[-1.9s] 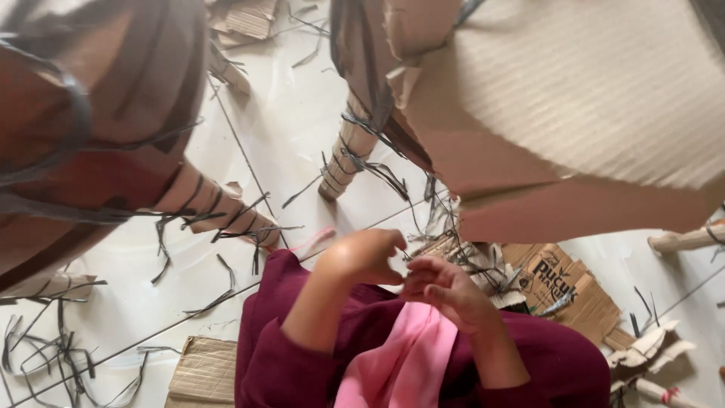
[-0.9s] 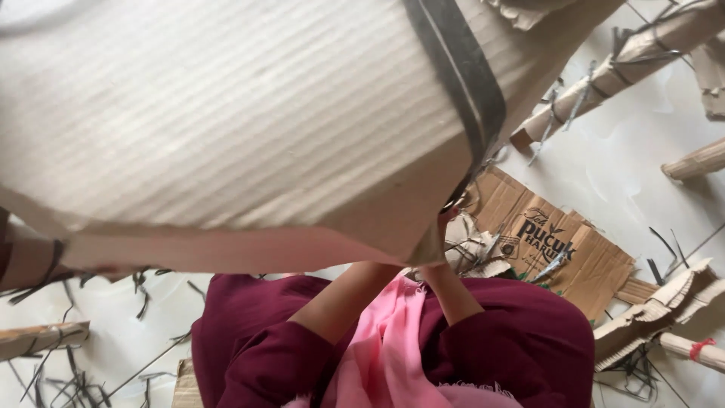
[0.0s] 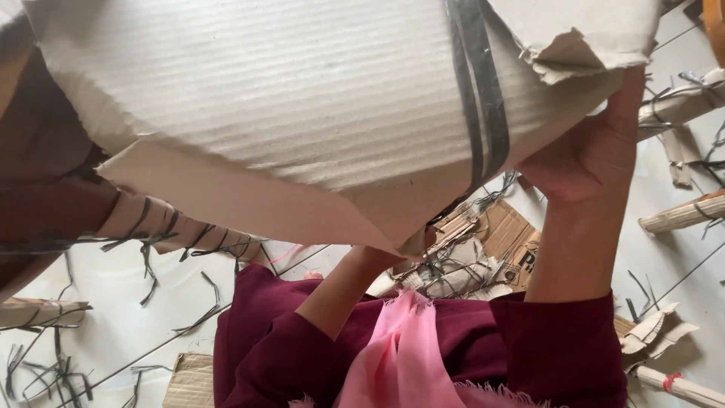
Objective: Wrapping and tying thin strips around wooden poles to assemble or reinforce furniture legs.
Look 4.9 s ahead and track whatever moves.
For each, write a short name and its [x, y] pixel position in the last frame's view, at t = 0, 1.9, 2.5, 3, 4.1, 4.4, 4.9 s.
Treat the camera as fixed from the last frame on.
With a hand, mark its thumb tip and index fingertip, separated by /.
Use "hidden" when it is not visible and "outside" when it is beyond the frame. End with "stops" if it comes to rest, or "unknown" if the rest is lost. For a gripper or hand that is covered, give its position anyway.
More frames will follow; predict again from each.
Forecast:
cardboard-wrapped wooden chair: [340, 119] [425, 131] [420, 144] stops
grey plastic strip scrap: hidden hidden [388, 233] [438, 237] hidden hidden hidden
left hand: [430, 227]/[440, 202] [392, 225]/[376, 228] [350, 237]/[329, 233] [334, 264]/[329, 227] [384, 335]/[385, 327] [437, 350]/[451, 330] [505, 385]/[519, 365]
right hand: [630, 67]/[570, 50] [433, 292]/[442, 280] [381, 238]/[390, 223] [443, 256]/[445, 250] [513, 367]/[521, 352] [546, 401]/[550, 392] [487, 375]/[498, 351]

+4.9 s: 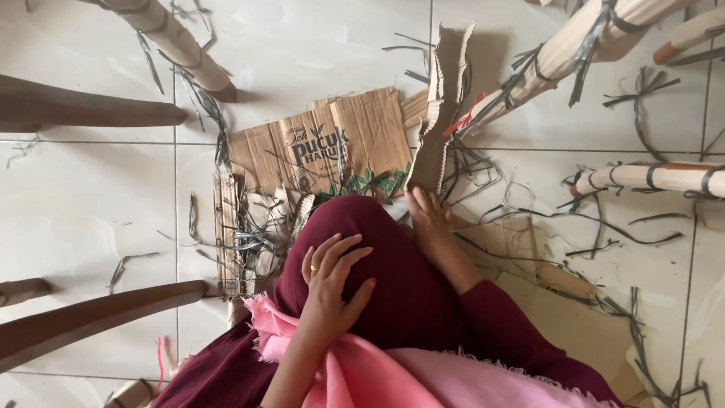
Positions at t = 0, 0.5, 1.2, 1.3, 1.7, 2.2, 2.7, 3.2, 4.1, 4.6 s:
long torn corrugated cardboard piece: [439, 113] [447, 94] outside outside outside outside outside outside outside [0, 393]
black plastic tie strip: hidden hidden hidden hidden hidden [270, 234] [210, 221] [141, 225] hidden hidden
left hand: [371, 284]/[368, 251] [376, 279]/[374, 249] [238, 327]/[175, 314] [206, 365]/[134, 358] outside outside outside outside outside outside
right hand: [411, 226]/[404, 195] [407, 203]/[420, 170] [264, 392]/[228, 361] outside [164, 402]/[120, 405] [271, 241]/[259, 238] [220, 229]/[222, 220] [164, 233]/[162, 242] outside outside

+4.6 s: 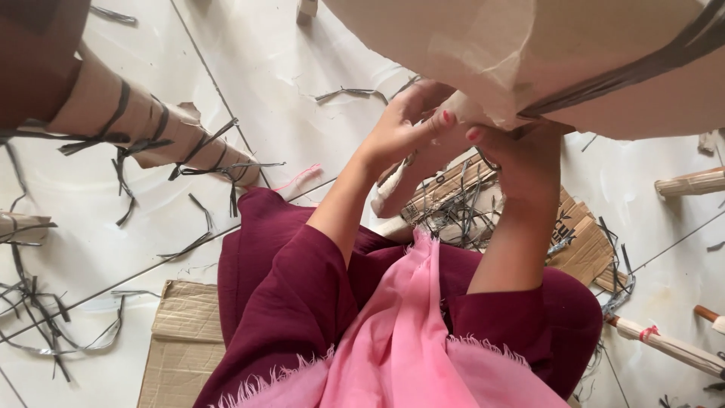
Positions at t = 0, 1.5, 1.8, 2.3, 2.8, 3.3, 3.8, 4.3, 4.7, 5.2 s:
long torn corrugated cardboard piece: [436, 153] [453, 112] [456, 112] [386, 174] stops
black plastic tie strip: hidden [517, 170] [505, 151] [499, 148] [510, 160] [494, 146] [501, 139] [507, 139] [493, 142] [498, 142]
left hand: [458, 117]/[459, 81] [486, 143]/[487, 133] [486, 161]/[500, 143] [486, 156]/[507, 146] [483, 143]/[489, 133] [473, 160]/[487, 155] [476, 160]/[487, 152] [488, 150]/[485, 142] [485, 148]/[481, 137] [482, 134]/[487, 131]
right hand: [473, 133]/[495, 104] [500, 167]/[506, 156] [479, 179]/[479, 164] [504, 160]/[535, 132] [539, 188]/[522, 187] [484, 152]/[485, 147] [524, 156]/[524, 131] [533, 165]/[546, 170] [498, 163]/[531, 151] [547, 181]/[534, 178]

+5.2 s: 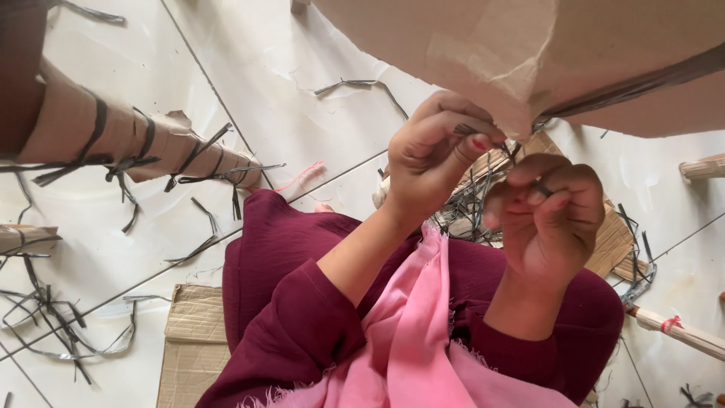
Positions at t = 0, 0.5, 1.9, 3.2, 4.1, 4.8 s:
long torn corrugated cardboard piece: [385, 187] [385, 187] hidden hidden hidden [459, 134]
black plastic tie strip: [507, 153] [517, 137] [529, 170] [531, 149] [514, 161] [584, 200]
left hand: [489, 144]/[495, 141] [476, 128]/[482, 123] [501, 150]/[505, 158] [501, 155]/[484, 146] [508, 166]/[456, 100] [429, 190]/[433, 179]
right hand: [562, 198]/[547, 191] [527, 140]/[527, 143] [507, 129]/[504, 146] [517, 153]/[508, 155] [502, 159]/[503, 166] [503, 253]/[500, 234]

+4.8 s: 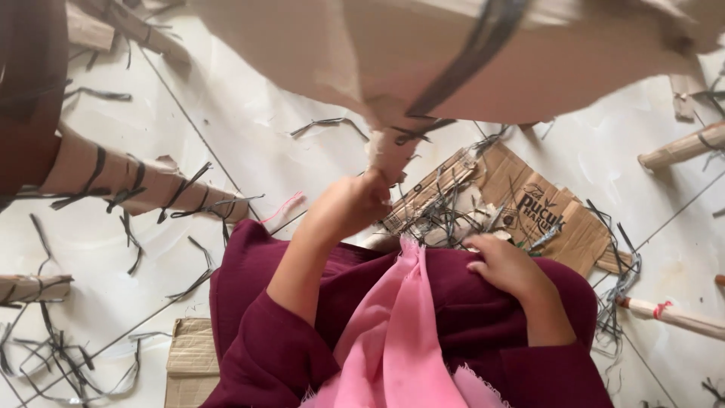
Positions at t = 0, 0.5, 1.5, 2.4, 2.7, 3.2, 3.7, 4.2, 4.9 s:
long torn corrugated cardboard piece: [391, 156] [384, 196] [384, 196] [384, 196] [384, 196] [384, 196] [384, 194] [392, 160] [392, 160]
black plastic tie strip: hidden [472, 205] [537, 175] [464, 214] [472, 199] [464, 195] [465, 168] [383, 150] [414, 186]
left hand: [380, 207]/[384, 198] [443, 265]/[459, 252] [460, 250]/[469, 246] [444, 206]/[449, 198] [413, 272]/[411, 233] [359, 235]/[349, 212] [366, 198]/[367, 191] [370, 154]/[381, 149] [400, 184]/[403, 179]
right hand: [467, 260]/[463, 244] [472, 212]/[472, 206] [504, 186]/[500, 180] [492, 229]/[486, 227] [501, 225]/[496, 225] [473, 211]/[465, 212] [478, 189]/[469, 192] [443, 165]/[442, 174] [414, 189]/[416, 192]

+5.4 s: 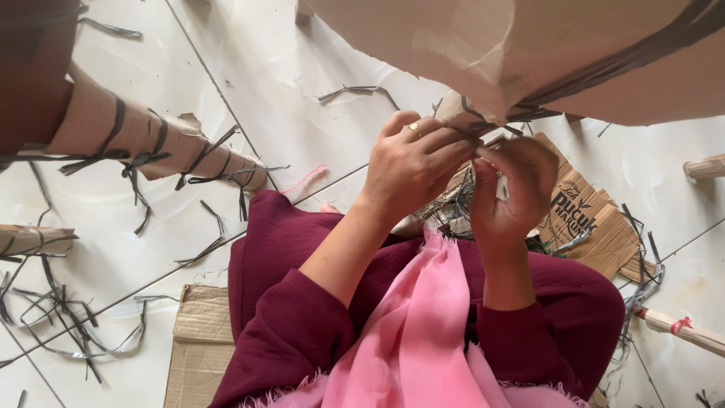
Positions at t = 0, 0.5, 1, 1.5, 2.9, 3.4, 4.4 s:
black plastic tie strip: [477, 147] [476, 144] [471, 148] [476, 145] [482, 144] [492, 143] [467, 144]
left hand: [476, 148]/[469, 147] [468, 143]/[468, 143] [468, 156]/[466, 164] [465, 153]/[457, 164] [478, 147]/[458, 138] [475, 142]/[451, 142] [459, 146]/[461, 106]
right hand: [479, 154]/[481, 149] [483, 145]/[475, 147] [474, 160]/[470, 152] [468, 154]/[465, 158] [487, 146]/[488, 145] [479, 145]/[481, 139] [472, 152]/[473, 154]

